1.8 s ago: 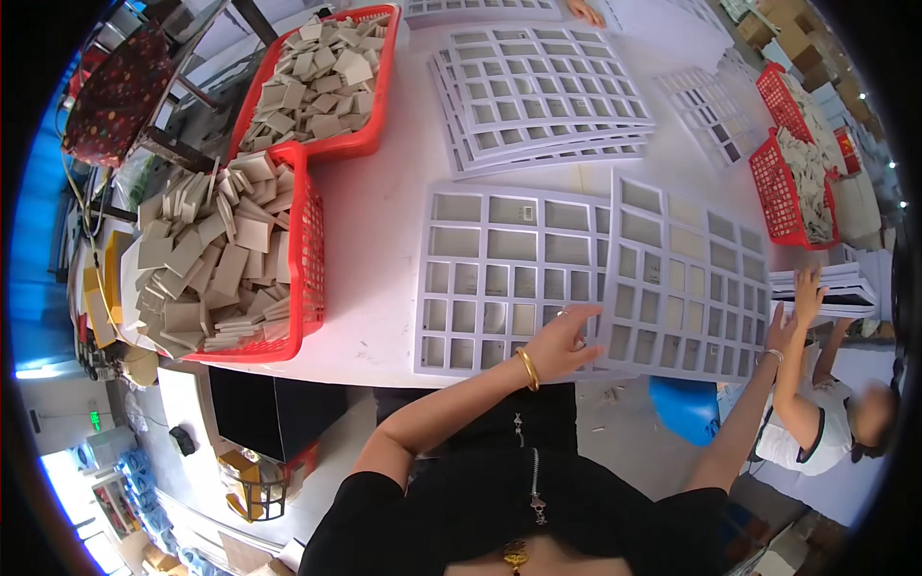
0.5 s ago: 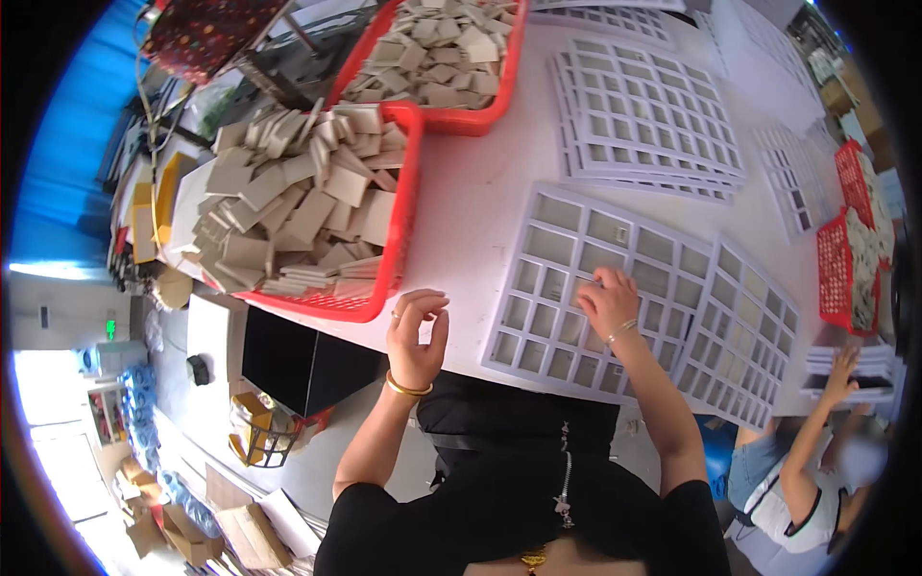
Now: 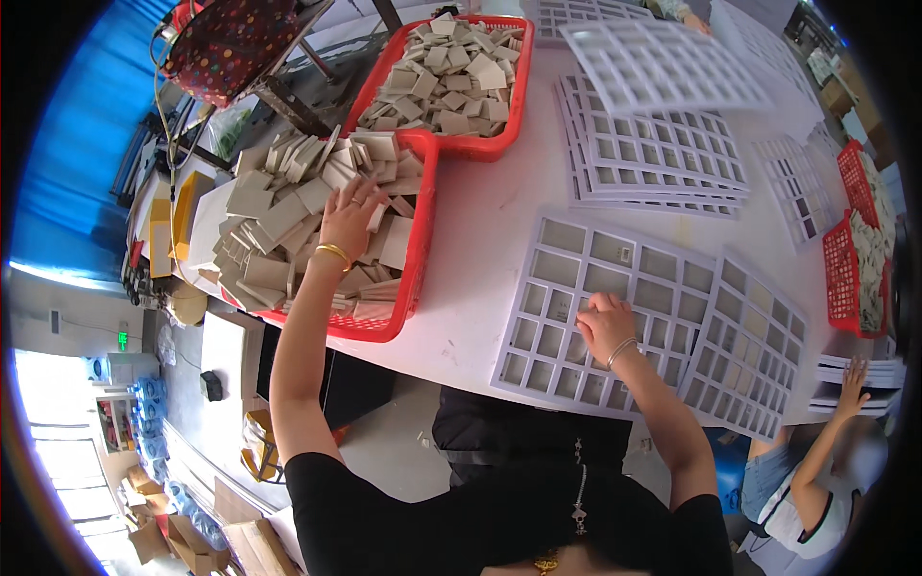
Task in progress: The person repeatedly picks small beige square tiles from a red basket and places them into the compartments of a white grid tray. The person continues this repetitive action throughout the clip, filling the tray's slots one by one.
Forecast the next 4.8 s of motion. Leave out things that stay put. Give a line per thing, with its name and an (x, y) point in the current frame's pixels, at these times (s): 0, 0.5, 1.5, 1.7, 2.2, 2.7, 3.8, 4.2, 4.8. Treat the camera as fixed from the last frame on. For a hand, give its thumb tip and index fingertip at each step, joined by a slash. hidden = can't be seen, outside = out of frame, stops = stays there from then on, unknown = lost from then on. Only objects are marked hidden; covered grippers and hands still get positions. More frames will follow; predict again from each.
large beige rectangular tile: hidden (358, 200) (613, 289) (601, 278) stops
large beige rectangular tile: hidden (363, 198) (643, 282) (686, 276) (633, 251) (606, 248) stops
small beige square tile: hidden hidden hidden hidden hidden hidden hidden (523, 132) (610, 319)
bunch of small beige tiles: hidden hidden hidden hidden hidden hidden hidden (521, 132) (562, 314)
left hand: (361, 224)/(381, 195) (360, 220)/(351, 181) (596, 275)/(591, 257) (587, 267)/(584, 255) (583, 289)/(601, 283) (580, 302)/(594, 299) (471, 126)/(458, 114) (545, 141)/(533, 129) (560, 301)/(571, 289)
right hand: (582, 326)/(580, 323) (584, 321)/(583, 321) (657, 289)/(643, 290) (700, 286)/(691, 282) (647, 256)/(647, 249) (610, 260)/(607, 254) (610, 273)/(605, 263) (606, 251)/(613, 231) (621, 314)/(620, 307)

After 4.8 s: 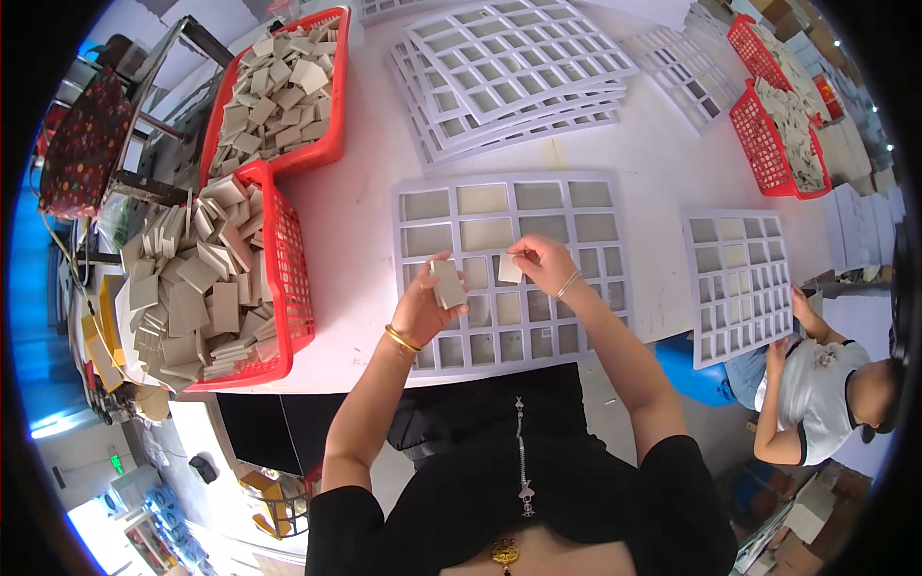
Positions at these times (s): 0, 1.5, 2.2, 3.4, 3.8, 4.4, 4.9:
white grid tray: (513, 271) (513, 271) (664, 266) (714, 262) stops
white grid tray: (521, 50) (521, 50) (521, 50) (503, 118) (497, 242) (489, 251) (489, 251)
stack of white grid trays: (507, 89) (507, 89) (507, 89) (500, 150) (495, 261) (488, 269) (488, 269)
small beige square tile: (510, 268) (478, 281) (478, 281) hidden hidden hidden hidden
bunch of small beige tiles: (448, 284) (387, 335) (557, 307) (380, 260) hidden hidden hidden
left hand: (439, 273)/(450, 255) (396, 330)/(394, 321) (564, 309)/(569, 298) (387, 257)/(381, 251) (383, 382)/(379, 376) (256, 315)/(255, 312) (240, 316)/(232, 317)
right hand: (517, 260)/(514, 253) (495, 306)/(488, 297) (752, 230)/(781, 233) (610, 227)/(623, 211) (622, 339)/(634, 318) (660, 295)/(663, 271) (573, 294)/(562, 282)

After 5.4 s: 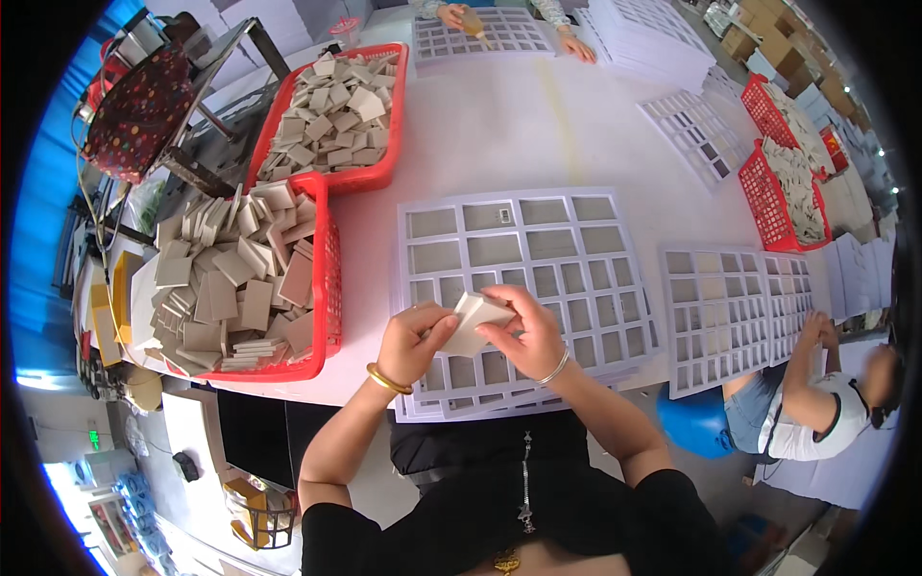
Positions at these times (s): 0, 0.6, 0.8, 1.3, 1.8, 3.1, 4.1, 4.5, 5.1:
large beige rectangular tile: (467, 328) (483, 236) (492, 248) (499, 253) (502, 253) (496, 247) stops
large beige rectangular tile: (486, 314) (576, 225) (578, 207) (500, 212) (487, 220) (491, 214) stops
left hand: (457, 323)/(453, 320) (472, 227)/(471, 220) (487, 236)/(486, 232) (468, 269)/(479, 262) (481, 264)/(489, 261) (486, 280)/(485, 274) (473, 242)/(474, 239) (355, 121)/(370, 97) (365, 104)/(359, 115)
right hand: (481, 328)/(487, 287) (588, 225)/(605, 197) (596, 204)/(609, 184) (518, 205)/(521, 196) (506, 222)/(504, 225) (521, 276)/(520, 265) (524, 296)/(526, 298) (523, 310)/(517, 299) (520, 301)/(517, 297)

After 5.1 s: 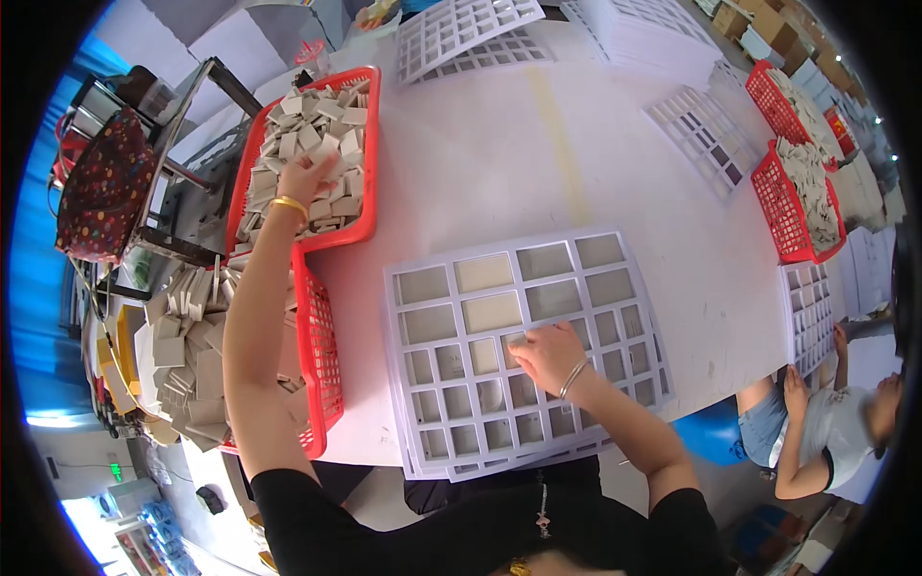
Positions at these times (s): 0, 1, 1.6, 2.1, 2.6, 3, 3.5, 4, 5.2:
white grid tray: (521, 346) (521, 346) (521, 346) (521, 346) (526, 341) (518, 348) (725, 313) (727, 338) (727, 338)
bunch of small beige tiles: (484, 356) (484, 356) (484, 356) (484, 356) (484, 356) (484, 356) (715, 313) hidden hidden
large beige rectangular tile: (491, 312) (491, 312) (491, 312) (491, 312) (491, 312) (492, 305) (721, 270) (724, 308) (724, 308)
large beige rectangular tile: (483, 272) (483, 272) (483, 272) (483, 272) (483, 272) (485, 258) (713, 241) (721, 282) (721, 282)
small beige square tile: (513, 348) (513, 348) (513, 348) (513, 348) (513, 348) (516, 350) (736, 311) hidden hidden
small beige square tile: (323, 150) (484, 392) (493, 390) (493, 388) (493, 388) (488, 395) (720, 350) hidden hidden
small beige square tile: (327, 147) (529, 381) (523, 384) (523, 383) (523, 383) (521, 389) (741, 347) hidden hidden
left hand: (336, 152)/(332, 162) (475, 390)/(476, 375) (490, 381)/(494, 370) (460, 391)/(480, 380) (416, 410)/(404, 390) (415, 432)/(391, 405) (653, 400)/(643, 345) (462, 426)/(436, 399) (264, 346)/(263, 348)
right hand: (523, 358)/(519, 354) (539, 375)/(537, 368) (530, 381)/(531, 373) (549, 386)/(543, 378) (651, 365)/(661, 351) (641, 371)/(659, 349) (818, 336)/(820, 331) (682, 324)/(690, 308) (634, 345)/(637, 326)

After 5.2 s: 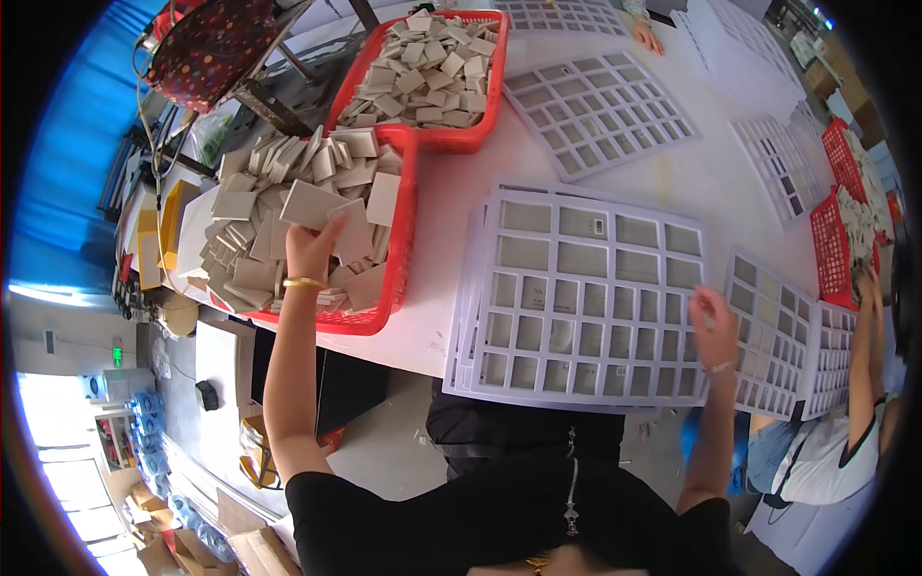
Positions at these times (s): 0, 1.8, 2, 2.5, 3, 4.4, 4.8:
large beige rectangular tile: (311, 207) (588, 260) stops
large beige rectangular tile: (316, 203) (583, 223) stops
small beige square tile: hidden hidden hidden hidden hidden (441, 66) (422, 69)
left hand: (342, 216)/(339, 221) (560, 282)/(574, 275) (556, 284)/(574, 277) (555, 272)/(564, 267) (439, 80)/(435, 90) (453, 75)/(435, 76) (437, 81)/(433, 76)
right hand: (693, 304)/(698, 289) (597, 221)/(591, 209) (590, 230)/(590, 220) (589, 248)/(585, 245) (574, 259)/(577, 253) (574, 263)/(579, 253) (576, 251)/(582, 237)

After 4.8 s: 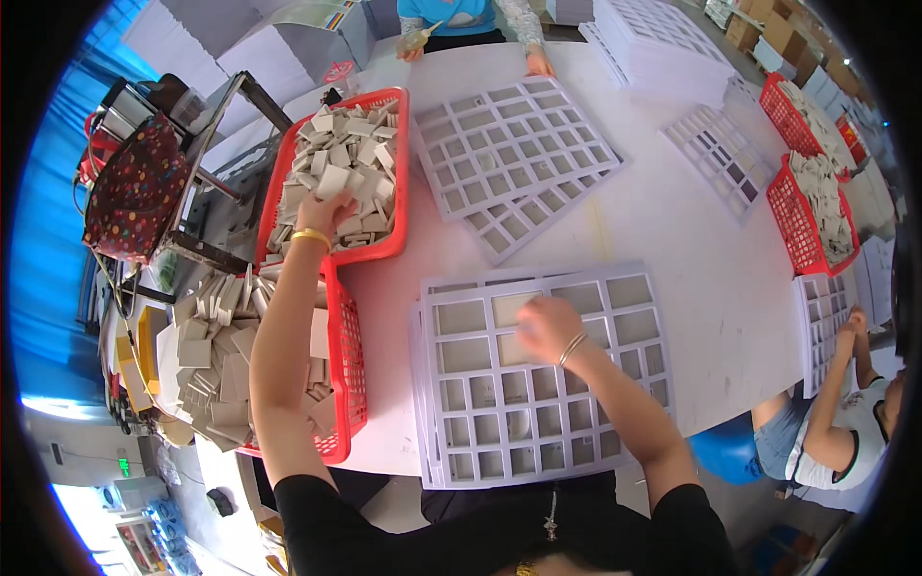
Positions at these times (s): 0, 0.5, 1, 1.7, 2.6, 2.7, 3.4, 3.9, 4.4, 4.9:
small beige square tile: (334, 184) (516, 362) (543, 380) stops
small beige square tile: (331, 180) (484, 348) (493, 367) (556, 412) (552, 421) (552, 422) (548, 419) (550, 420) (550, 420) hidden
small beige square tile: (330, 184) (479, 349) (502, 374) (506, 382) (513, 382) stops
small beige square tile: hidden hidden hidden hidden hidden hidden hidden (379, 209) (490, 338) (520, 424)
left hand: (347, 192)/(343, 185) (493, 361)/(486, 336) (497, 374)/(487, 360) (498, 383)/(495, 369) (500, 398)/(517, 393) (496, 400)/(511, 395) (476, 320)/(490, 312) (382, 215)/(386, 211) (482, 349)/(477, 312) (452, 430)/(445, 413)
right hand: (520, 333)/(523, 318) (526, 366)/(522, 348) (550, 371)/(544, 363) (564, 409)/(561, 390) (561, 412)/(553, 403) (560, 411)/(552, 404) (561, 423)/(565, 426) (562, 429)/(566, 432) (536, 391)/(541, 362) (525, 421)/(525, 414)

